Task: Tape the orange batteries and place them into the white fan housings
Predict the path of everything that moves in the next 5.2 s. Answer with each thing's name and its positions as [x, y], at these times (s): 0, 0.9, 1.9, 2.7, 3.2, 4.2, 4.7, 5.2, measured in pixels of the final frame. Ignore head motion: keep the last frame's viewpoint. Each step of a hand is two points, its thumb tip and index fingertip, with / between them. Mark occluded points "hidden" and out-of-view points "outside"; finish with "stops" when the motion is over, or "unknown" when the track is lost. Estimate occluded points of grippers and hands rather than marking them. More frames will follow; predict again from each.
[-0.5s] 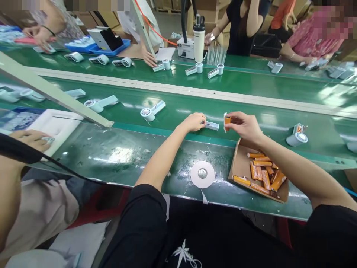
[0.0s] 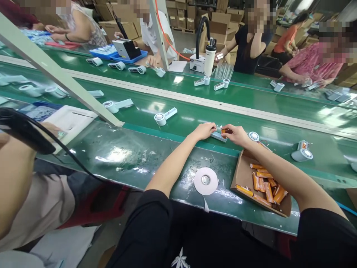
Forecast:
orange battery with tape: [224, 131] [227, 137] [248, 146] stops
white fan housing: [216, 135] [223, 137] [261, 155] stops
white tape roll: [206, 180] [206, 180] [207, 161] [206, 176] [219, 189] [195, 179] stops
orange battery: [244, 191] [244, 191] hidden [240, 190] [253, 179] outside hidden hidden
left hand: [215, 129]/[215, 131] [220, 129]/[220, 130] [205, 181]/[209, 169] [202, 193]/[205, 179] [213, 202]/[219, 193] [164, 238]/[163, 234] outside [155, 266]/[151, 253]
right hand: [222, 135]/[221, 131] [229, 138]/[230, 139] [237, 205]/[231, 190] [241, 193]/[237, 188] [253, 184]/[245, 170] outside/[134, 249] unknown

